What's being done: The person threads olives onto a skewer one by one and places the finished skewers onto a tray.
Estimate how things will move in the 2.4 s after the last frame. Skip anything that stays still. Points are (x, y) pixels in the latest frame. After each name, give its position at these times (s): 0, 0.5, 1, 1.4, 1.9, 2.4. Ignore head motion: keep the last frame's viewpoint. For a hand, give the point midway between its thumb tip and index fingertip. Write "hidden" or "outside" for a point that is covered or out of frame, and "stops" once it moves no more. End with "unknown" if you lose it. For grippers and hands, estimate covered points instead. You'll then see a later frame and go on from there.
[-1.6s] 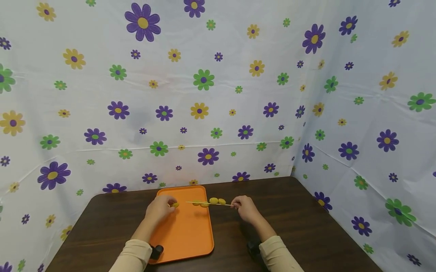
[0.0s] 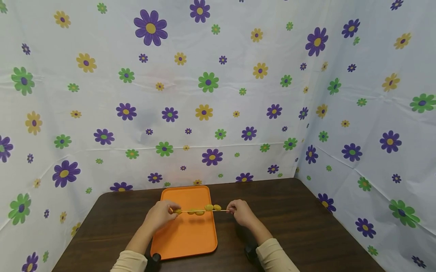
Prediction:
wooden skewer with green olives: (204, 210) (205, 211) (205, 211) (202, 213) (200, 204) (194, 202)
green olive: (178, 211) (182, 212) (183, 213) (181, 213) (182, 202) (178, 197)
left hand: (177, 216) (181, 217) (183, 217) (179, 217) (165, 217) (160, 220)
right hand: (228, 214) (229, 214) (229, 214) (225, 217) (221, 210) (213, 212)

